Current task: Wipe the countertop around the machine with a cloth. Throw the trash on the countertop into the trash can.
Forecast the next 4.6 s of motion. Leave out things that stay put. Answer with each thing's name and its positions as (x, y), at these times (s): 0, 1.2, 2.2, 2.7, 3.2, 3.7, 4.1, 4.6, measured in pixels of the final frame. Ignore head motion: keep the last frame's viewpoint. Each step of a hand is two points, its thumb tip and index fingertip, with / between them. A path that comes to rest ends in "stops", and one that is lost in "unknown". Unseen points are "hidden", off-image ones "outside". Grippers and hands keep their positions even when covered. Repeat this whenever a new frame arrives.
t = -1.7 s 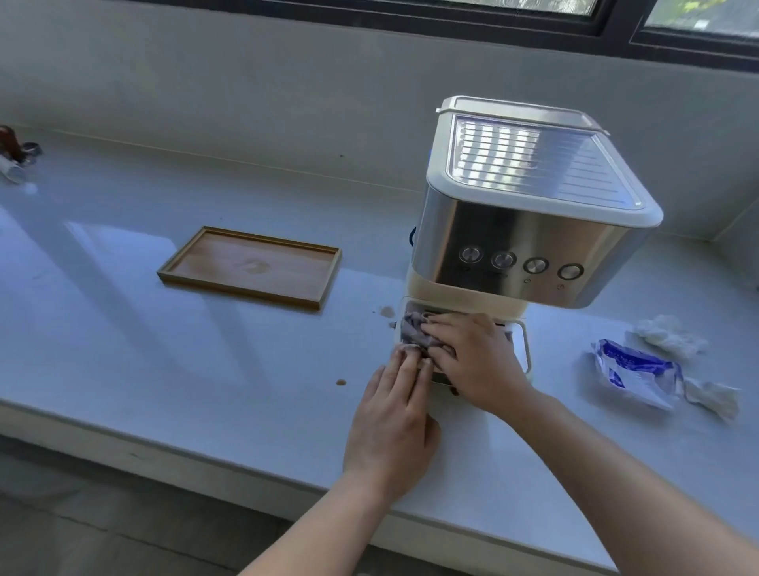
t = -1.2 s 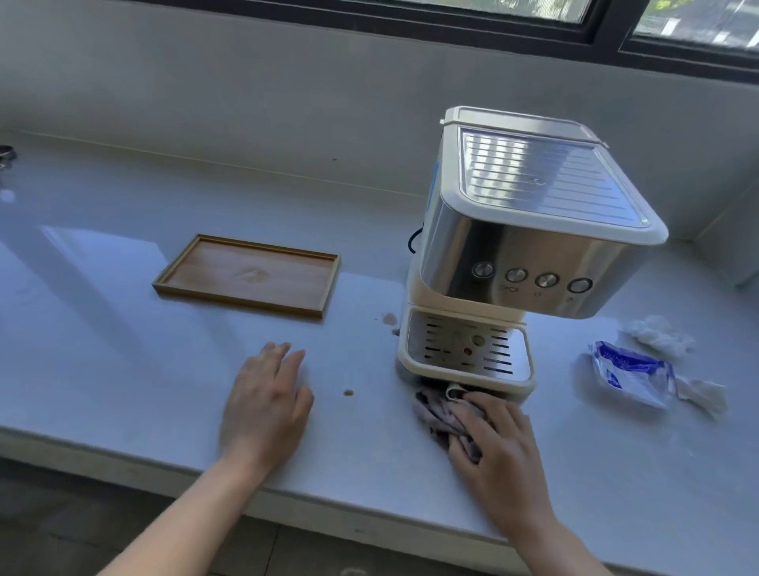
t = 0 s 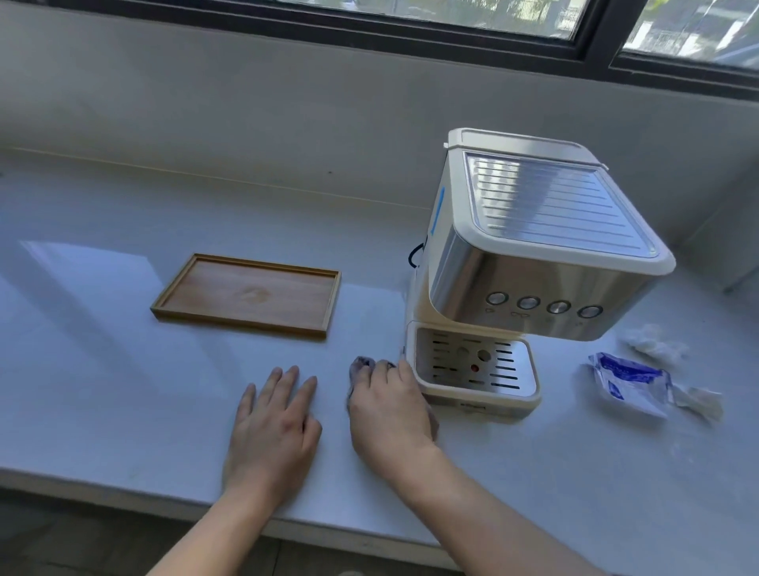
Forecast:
gray cloth: (368, 371) (472, 472) (441, 451) (346, 411) (325, 410) (349, 404) (302, 399) (302, 399)
left hand: (308, 413)/(310, 376) (392, 427)/(373, 382) (508, 524)/(514, 454) (369, 411)/(369, 390) (332, 414)/(324, 369) (349, 404)/(342, 364) (429, 416)/(424, 355) (636, 465)/(621, 410)
right hand: (371, 396)/(375, 363) (506, 524)/(496, 492) (479, 495)/(480, 448) (364, 422)/(357, 390) (325, 416)/(330, 367) (358, 418)/(367, 362) (446, 420)/(453, 375) (661, 441)/(649, 415)

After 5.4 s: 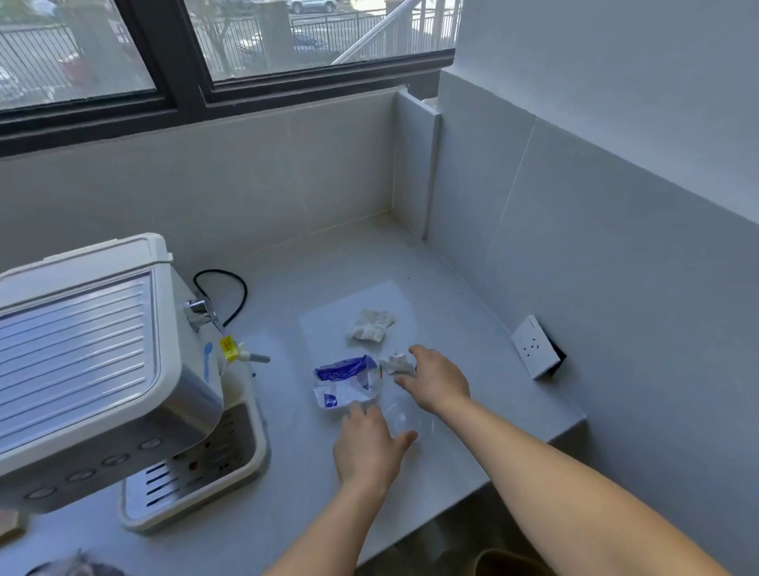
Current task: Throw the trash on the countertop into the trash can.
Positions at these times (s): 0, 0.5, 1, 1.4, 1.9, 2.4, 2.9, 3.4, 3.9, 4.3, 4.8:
small crumpled white tissue: (401, 363) (409, 367) (447, 387) (522, 467) outside outside outside (485, 574) stops
clear plastic lid: (410, 422) (406, 429) (418, 432) (474, 514) outside outside outside hidden hidden hidden hidden
left hand: (413, 427)/(377, 412) (405, 436)/(379, 405) (405, 428)/(397, 417) (461, 495)/(459, 477) outside outside outside outside outside outside (456, 547)/(459, 491)
right hand: (397, 374)/(411, 348) (420, 362)/(421, 367) (464, 393)/(463, 402) (542, 485)/(539, 493) outside outside outside outside outside outside (536, 530)/(529, 495)

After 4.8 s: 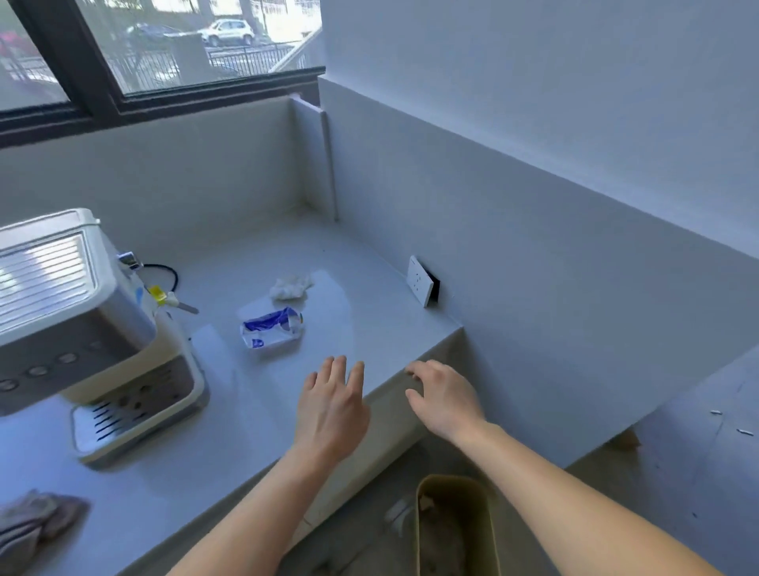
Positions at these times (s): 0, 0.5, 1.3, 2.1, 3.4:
blue and white plastic wrapper: (272, 329) (272, 329) (272, 330) (324, 345) (451, 543)
larger crumpled white tissue: (291, 287) (291, 287) (287, 289) (364, 314) (478, 501)
left hand: (351, 404)/(353, 371) (260, 348)/(263, 326) (246, 363)/(248, 351) (294, 369)/(299, 365) (437, 545)/(440, 542)
right hand: (410, 385)/(406, 367) (319, 307)/(322, 304) (300, 293)/(298, 295) (369, 324)/(371, 327) (485, 513)/(486, 513)

